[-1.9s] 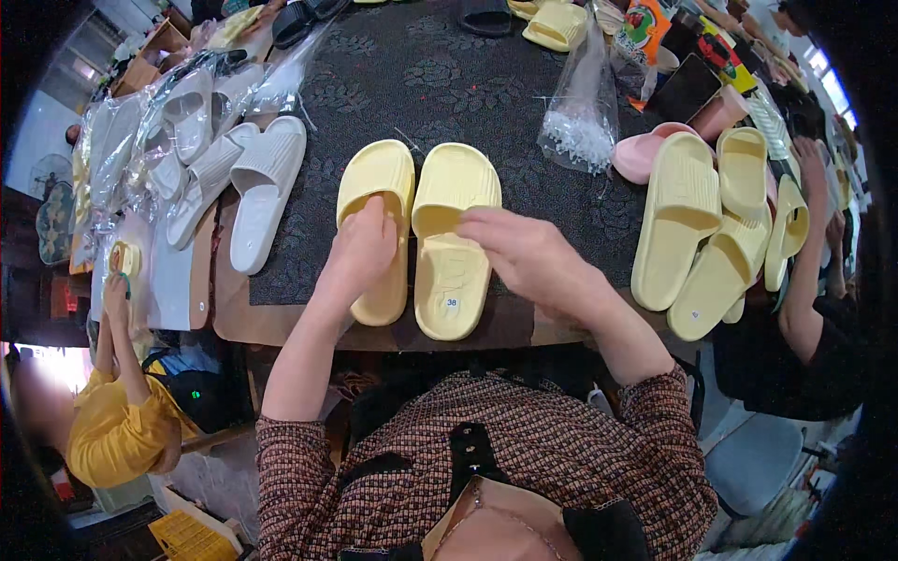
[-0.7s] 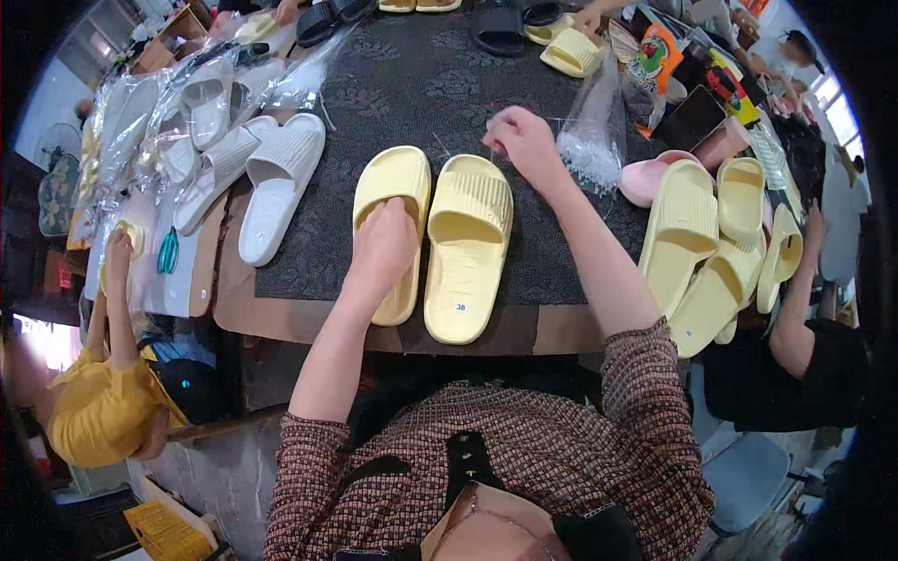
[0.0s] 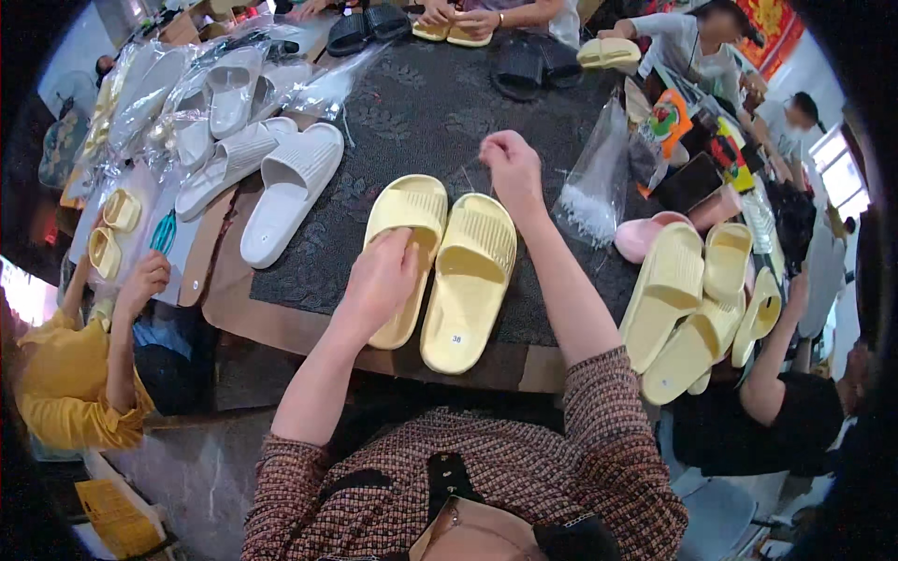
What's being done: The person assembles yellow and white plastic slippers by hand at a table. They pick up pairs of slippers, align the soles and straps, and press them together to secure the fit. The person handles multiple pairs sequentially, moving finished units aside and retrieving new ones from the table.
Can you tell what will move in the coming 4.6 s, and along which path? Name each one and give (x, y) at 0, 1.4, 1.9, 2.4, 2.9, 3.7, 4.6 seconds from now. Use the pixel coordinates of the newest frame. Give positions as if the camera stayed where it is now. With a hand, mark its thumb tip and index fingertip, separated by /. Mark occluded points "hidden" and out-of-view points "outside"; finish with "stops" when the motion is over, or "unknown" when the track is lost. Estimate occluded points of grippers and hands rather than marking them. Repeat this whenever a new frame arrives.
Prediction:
yellow slipper: (404, 252) (392, 272) (392, 272) (392, 272) (392, 272) (392, 272) (445, 279)
yellow slipper with size sticker: (469, 280) (469, 280) (469, 280) (469, 280) (469, 280) (469, 280) (521, 238)
thin clear plastic tie: (474, 165) (456, 186) (458, 185) (464, 182) (457, 183) hidden hidden
left hand: (410, 246)/(407, 240) (453, 186)/(453, 190) (453, 191)/(452, 193) (459, 190)/(463, 190) (455, 182)/(459, 176) (273, 191)/(277, 182) (373, 201)/(375, 206)
right hand: (487, 142)/(482, 142) (462, 186)/(460, 182) (466, 187)/(464, 183) (473, 187)/(472, 171) (450, 207)/(443, 181) (454, 198)/(453, 188) (450, 263)/(463, 251)

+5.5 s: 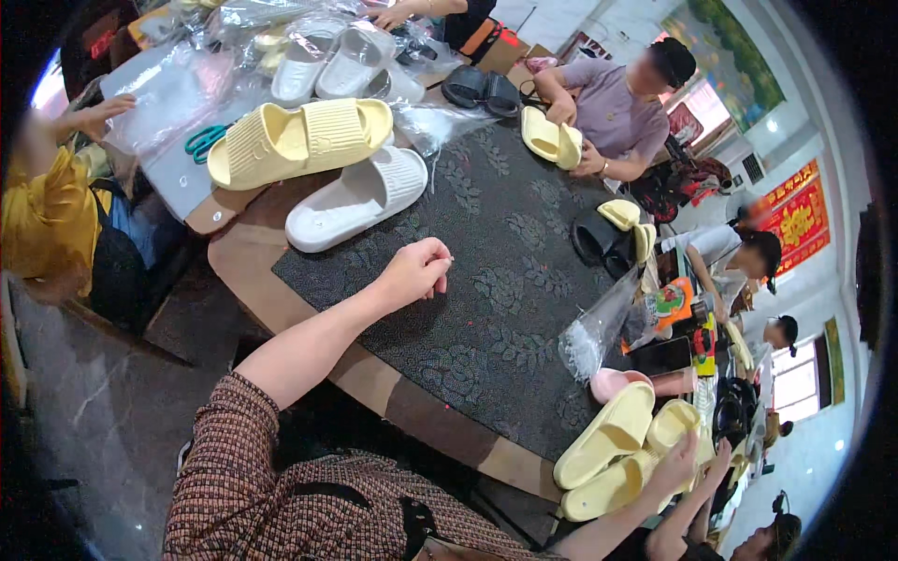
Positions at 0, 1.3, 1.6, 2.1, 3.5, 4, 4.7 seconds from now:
yellow slipper: (267, 151) (323, 143) (415, 242) (414, 313) (461, 334) stops
yellow slipper: (330, 136) (397, 156) (491, 278) (530, 351) (516, 364) stops
left hand: (447, 262)/(448, 266) (312, 138)/(280, 102) (411, 241)/(394, 180) (386, 287)/(433, 258) (490, 414)/(508, 403) (490, 404)/(495, 397) (403, 392)/(423, 378)
right hand: (682, 438)/(689, 429) (514, 387)/(504, 369) (526, 319)/(516, 308) (601, 318)/(584, 315) (538, 366)/(526, 369) (583, 364)/(567, 355) (523, 433)/(513, 430)

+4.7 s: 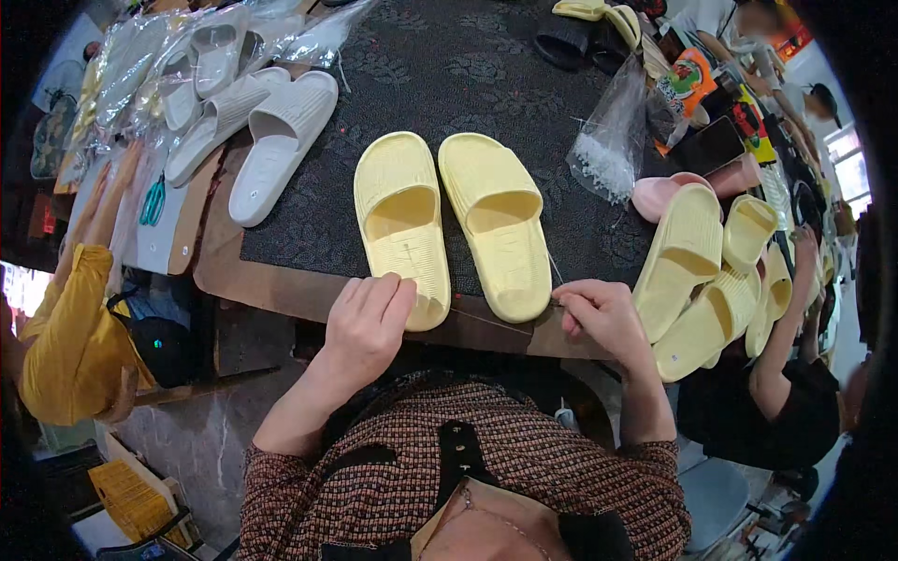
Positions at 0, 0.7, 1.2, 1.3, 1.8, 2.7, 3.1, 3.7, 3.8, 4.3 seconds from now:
thin clear plastic tie: (484, 318) hidden hidden hidden hidden (516, 141) (415, 138) (466, 113) (482, 120) (481, 142)
left hand: (400, 307)/(408, 284) (415, 225)/(417, 217) (428, 224)/(426, 201) (434, 227)/(427, 198) (460, 252)/(424, 188) (462, 236)/(424, 203) (458, 227)/(423, 208) (452, 224)/(425, 207) (455, 234)/(430, 213) (447, 260)/(436, 238)
right hand: (569, 296)/(559, 295) (503, 211)/(506, 200) (496, 225)/(492, 202) (491, 227)/(491, 203) (522, 237)/(524, 207) (506, 121)/(513, 128) (416, 126)/(414, 128) (471, 93)/(467, 96) (490, 98)/(484, 101) (496, 114)/(489, 118)

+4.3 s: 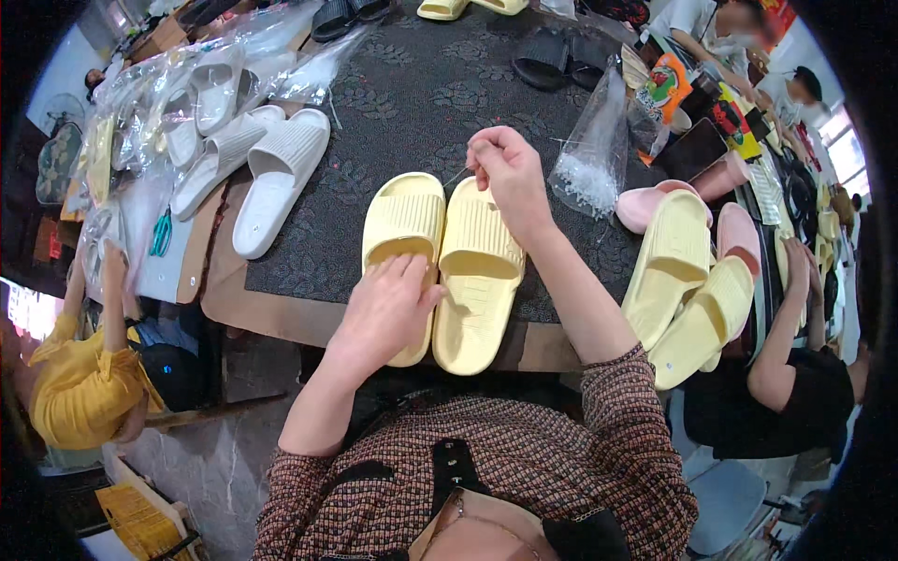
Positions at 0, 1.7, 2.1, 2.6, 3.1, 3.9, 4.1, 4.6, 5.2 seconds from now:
yellow slipper: (401, 259) (422, 294) stops
thin clear plastic tie: (462, 171) (473, 187) (473, 186) (473, 187) stops
left hand: (436, 285)/(425, 265) (468, 190)/(469, 192) stops
right hand: (475, 143)/(468, 148) (480, 196)/(480, 191) stops

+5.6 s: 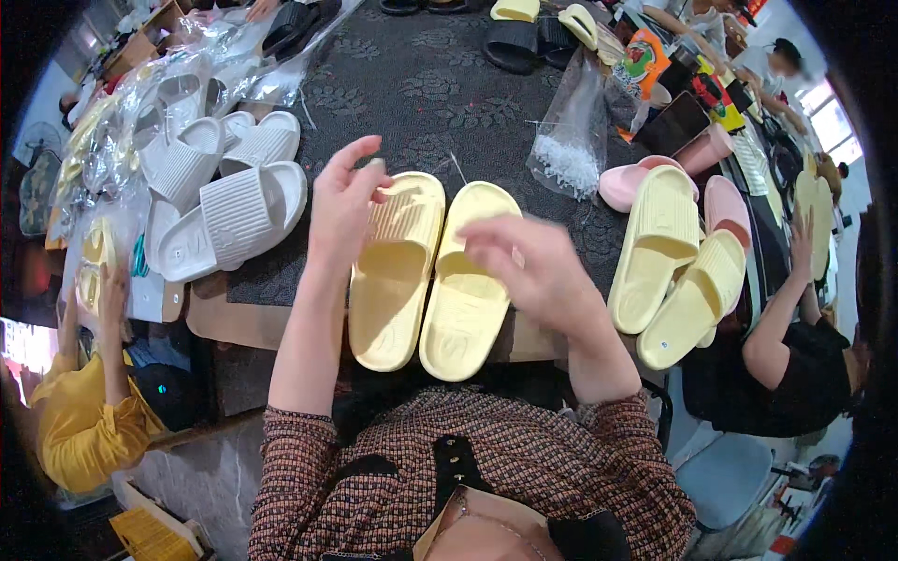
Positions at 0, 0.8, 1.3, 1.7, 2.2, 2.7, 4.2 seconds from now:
yellow slipper: (394, 272) (529, 253) (471, 288) (474, 274) (720, 227) (720, 227) hidden
yellow slipper: (469, 282) (506, 239) (524, 218) (527, 210) (771, 210) (771, 210) hidden
white slipper: (181, 174) (181, 174) (181, 174) (181, 174) (181, 174) (181, 174) (179, 222)
thin clear plastic tie: (457, 167) (446, 185) (440, 194) hidden hidden hidden hidden
left hand: (379, 165)/(379, 145) (348, 180)/(357, 175) (361, 183)/(370, 179) (372, 184)/(381, 178) (379, 183)/(388, 179) (232, 197)/(221, 176) (205, 203)/(202, 194)
right hand: (478, 250)/(466, 235) (578, 248)/(579, 241) (516, 264)/(533, 235) (522, 250)/(527, 213) (764, 235)/(778, 220) (595, 219)/(596, 197) (509, 272)/(505, 261)

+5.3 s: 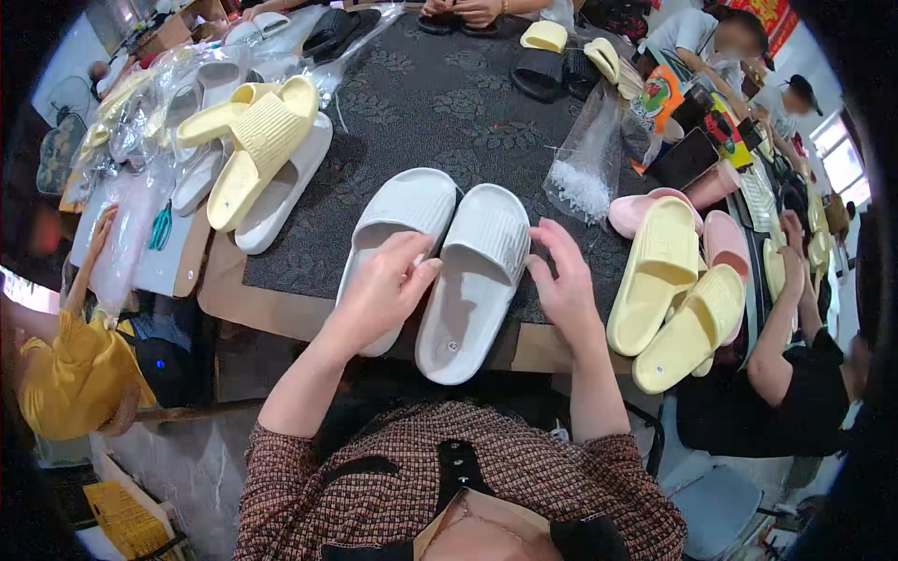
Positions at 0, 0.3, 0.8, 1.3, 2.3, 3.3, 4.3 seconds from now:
white slipper: (393, 250) (389, 253) (410, 268) (414, 289) stops
left hand: (434, 266)/(431, 242) (445, 280)/(443, 242) (458, 290)/(459, 245) (451, 179)/(452, 173) (453, 189)/(454, 187) (456, 195)/(459, 193) (460, 195)/(461, 194)
right hand: (530, 258)/(535, 229) (480, 190)/(480, 180) (463, 188)/(467, 186) (464, 187)/(460, 184) (469, 196)/(467, 192) stops

